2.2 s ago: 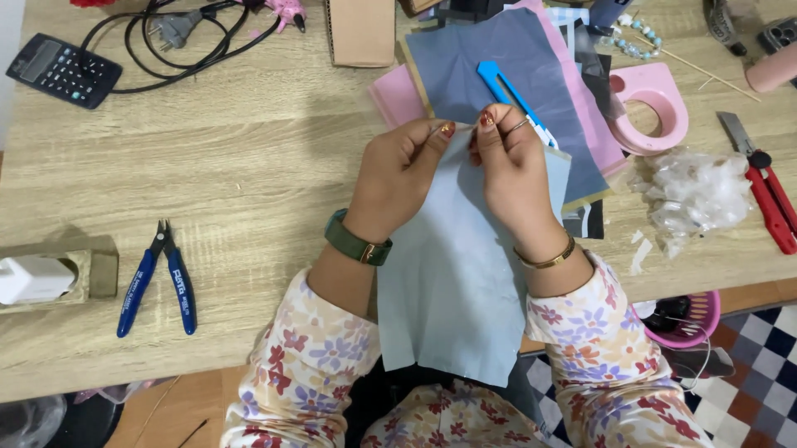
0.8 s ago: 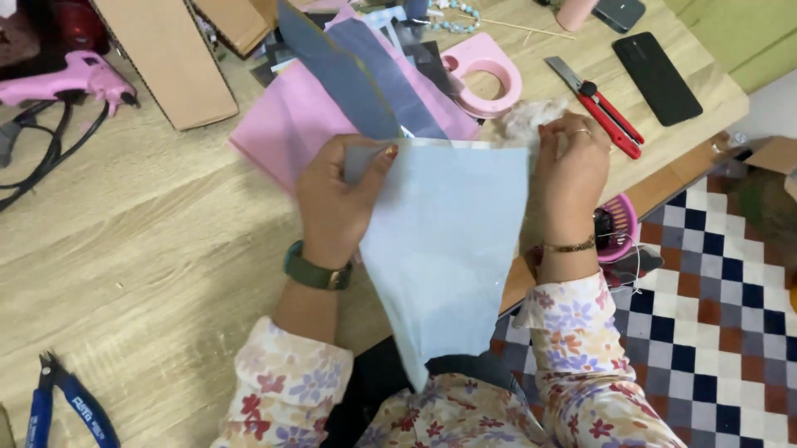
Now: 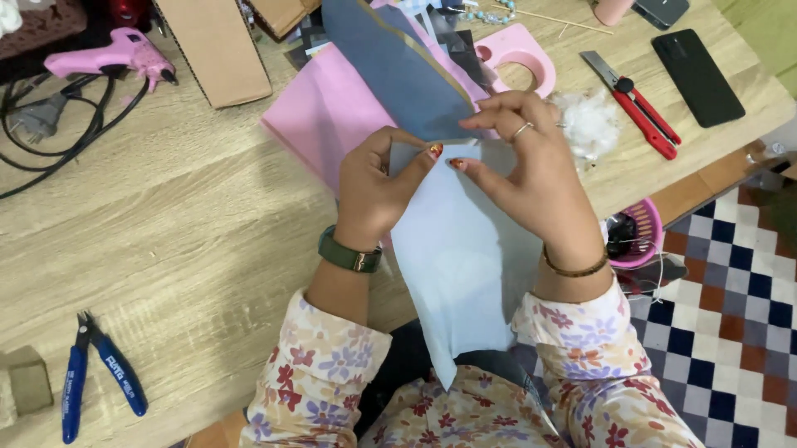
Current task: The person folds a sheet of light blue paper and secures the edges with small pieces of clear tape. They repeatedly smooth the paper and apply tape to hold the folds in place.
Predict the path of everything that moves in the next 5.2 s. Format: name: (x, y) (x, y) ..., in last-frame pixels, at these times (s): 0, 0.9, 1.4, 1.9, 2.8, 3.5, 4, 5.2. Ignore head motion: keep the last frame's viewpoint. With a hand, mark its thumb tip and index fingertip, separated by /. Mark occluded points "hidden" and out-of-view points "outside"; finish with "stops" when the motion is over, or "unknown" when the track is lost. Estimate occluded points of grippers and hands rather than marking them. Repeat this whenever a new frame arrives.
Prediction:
light blue paper sheet: (458, 246) (446, 244) (439, 246) (436, 247) (438, 254) stops
left hand: (434, 150)/(428, 150) (422, 163)/(399, 137) (413, 155)/(399, 129) (407, 143)/(406, 122) (412, 178)/(393, 130) (412, 181)/(398, 134) (418, 179)/(402, 134) (405, 186)/(393, 153)
right hand: (459, 160)/(464, 122) (440, 155)/(455, 131) (419, 159)/(429, 132) (423, 153)/(427, 143) (406, 161)/(414, 147) (429, 150)/(431, 152) (463, 130)/(445, 132) (519, 124)/(499, 135)

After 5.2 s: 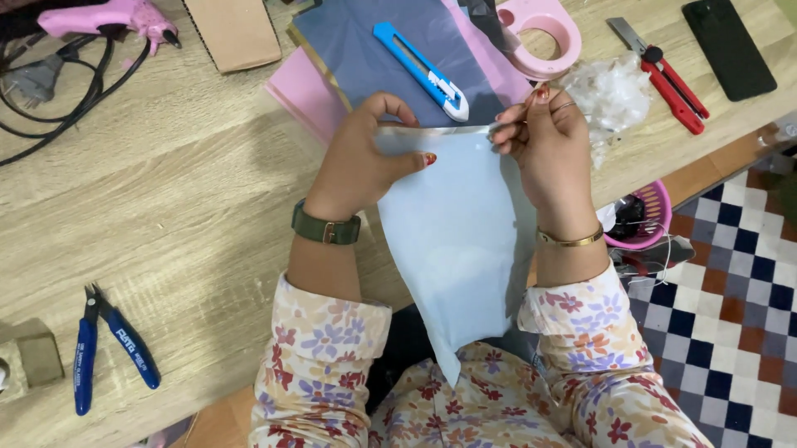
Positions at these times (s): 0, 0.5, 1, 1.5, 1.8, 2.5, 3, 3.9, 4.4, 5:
light blue paper sheet: (456, 234) (470, 226) (455, 220) (468, 225) (464, 227) (440, 251) (430, 245) (423, 247) (422, 254) (428, 248)
left hand: (423, 156)/(411, 121) (433, 156)/(416, 131) (406, 148)/(386, 119) (424, 149)/(405, 128) (420, 144)/(400, 120) (427, 172)/(424, 129) (403, 159)/(401, 144) (402, 148)/(414, 140) (409, 151)/(420, 138) (413, 150)/(427, 140)
right hand: (543, 92)/(521, 105) (578, 93)/(568, 105) (711, 62)/(700, 67) (579, 119)/(613, 95) (547, 109)/(543, 81) (434, 145)/(432, 143) (451, 159)/(445, 87) (414, 143)/(416, 133) (418, 137)/(417, 137) (445, 130)/(437, 132)

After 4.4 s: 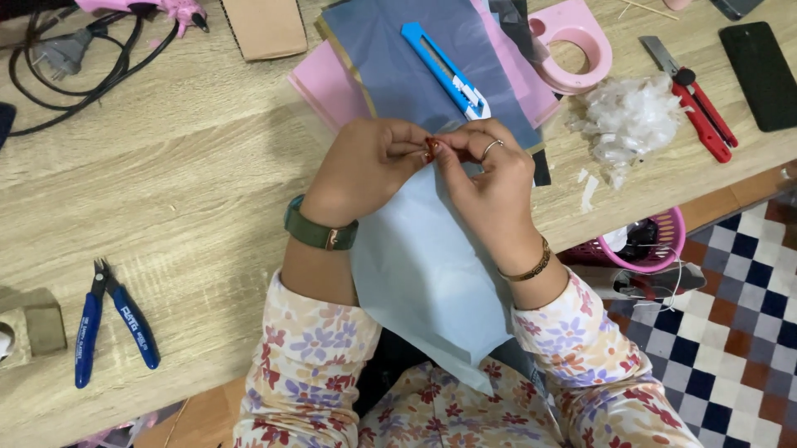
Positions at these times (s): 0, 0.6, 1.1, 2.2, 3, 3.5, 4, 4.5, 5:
light blue paper sheet: (431, 259) (438, 254) (433, 258) (444, 249) (440, 251) (447, 252) (444, 258) (456, 263) (434, 273)
left hand: (428, 154)/(439, 142) (432, 154)/(446, 145) (440, 164)/(452, 154) (441, 166)/(451, 156) (428, 163)/(439, 155) (436, 166)/(450, 160) (439, 176)/(438, 142) (460, 190)/(456, 160) (440, 196)/(449, 198)
right hand: (438, 141)/(437, 140) (466, 136)/(458, 137) (468, 138)/(456, 149) (529, 127)/(517, 138) (508, 133)/(509, 133) (501, 148)/(524, 128) (476, 157)/(473, 155) (456, 159)/(462, 159) (489, 148)/(487, 163)

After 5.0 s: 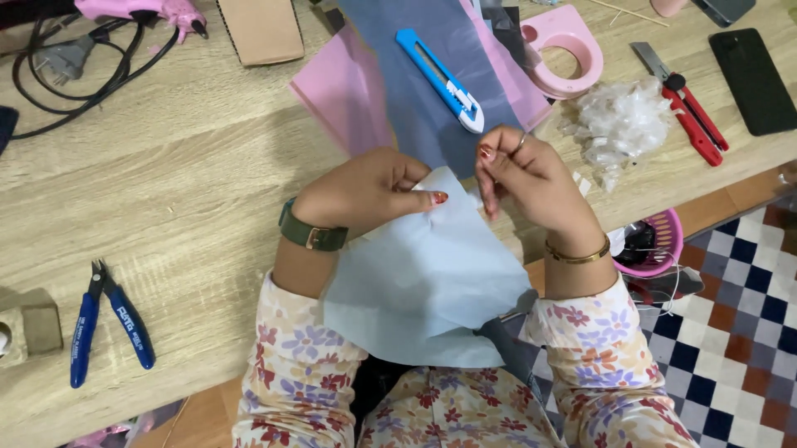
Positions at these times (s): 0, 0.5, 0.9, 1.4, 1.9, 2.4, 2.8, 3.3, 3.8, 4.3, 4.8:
light blue paper sheet: (427, 274) (436, 275) (436, 273) (420, 280) (441, 256) (427, 249) (422, 248) (418, 249) (437, 248) (439, 247) (459, 254)
left hand: (433, 198)/(442, 201) (444, 192)/(443, 195) (452, 182)/(448, 186) (435, 204)/(438, 203) (460, 212)/(450, 165) (490, 187)/(462, 126) (461, 166)/(454, 128) (443, 150)/(438, 145) (426, 138)/(440, 138) (420, 134)/(435, 135) (419, 124)/(437, 126)
right hand: (482, 151)/(480, 166) (462, 166)/(462, 158) (460, 160)/(457, 168) (443, 172)/(448, 190) (503, 127)/(498, 138) (474, 129)/(475, 135) (469, 119)/(465, 130) (454, 124)/(454, 136) (453, 120)/(453, 135) (460, 129)/(458, 143) (464, 134)/(461, 140)

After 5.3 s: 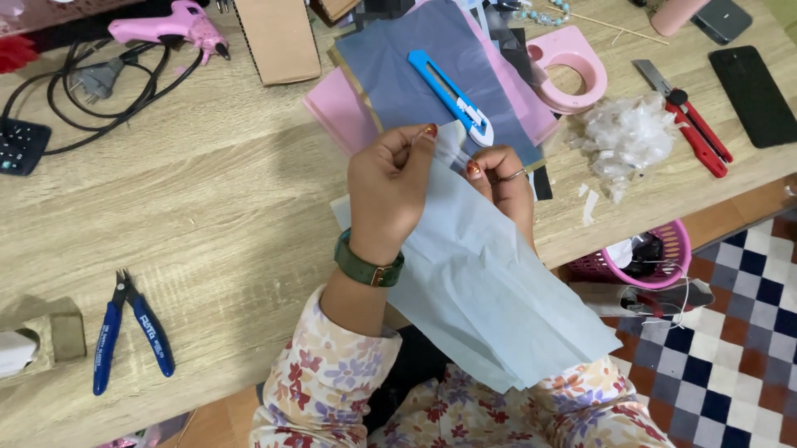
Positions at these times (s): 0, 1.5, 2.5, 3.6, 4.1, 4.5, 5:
light blue paper sheet: (476, 264) (478, 234) (432, 217) (445, 231) (445, 230) (441, 237) (434, 239)
left hand: (421, 134)/(437, 134) (438, 128)/(441, 120) (395, 224)/(398, 196) (420, 222)/(424, 185) (413, 224)/(420, 193) (415, 230)/(424, 198) (421, 231)/(426, 195)
right hand: (471, 164)/(470, 174) (509, 166)/(513, 100) (454, 148)/(457, 109) (432, 165)/(425, 175) (434, 195)/(420, 185) (425, 191)/(422, 192) (431, 174)/(427, 186)

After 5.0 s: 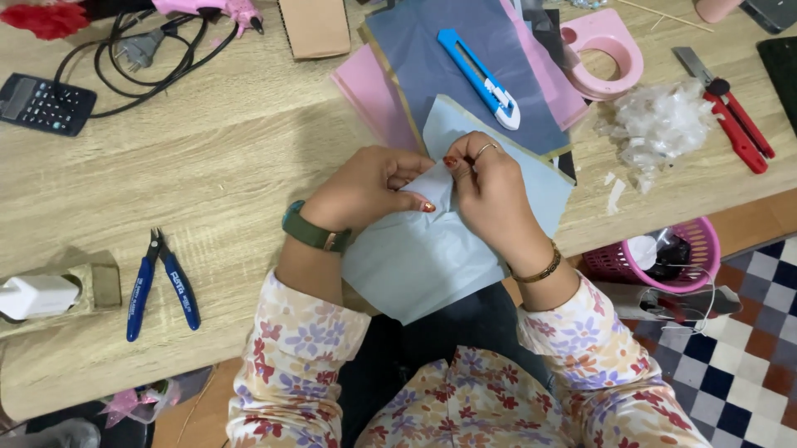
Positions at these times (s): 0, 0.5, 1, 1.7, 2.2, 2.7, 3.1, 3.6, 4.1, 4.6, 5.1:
light blue paper sheet: (452, 218) (454, 223) (462, 223) (457, 234) (466, 235) (556, 225) (574, 209) (503, 209) (455, 202) (448, 214) (451, 214)
left hand: (440, 209)/(447, 173) (428, 206)/(439, 175) (430, 224)/(442, 154) (448, 210)/(461, 176) (442, 201)/(465, 180) (517, 190)/(547, 157) (525, 171)/(550, 141) (460, 185)/(480, 140) (428, 164)/(446, 114) (430, 151)/(424, 137) (433, 148)/(438, 128)
right hand: (454, 153)/(449, 165) (498, 123)/(494, 132) (475, 159)/(485, 147) (462, 154)/(463, 150) (506, 138)/(503, 146) (757, 95)/(738, 91) (662, 125)/(682, 146) (713, 113)/(718, 124) (462, 112)/(469, 106) (465, 97)/(455, 114) (437, 131)/(439, 116)

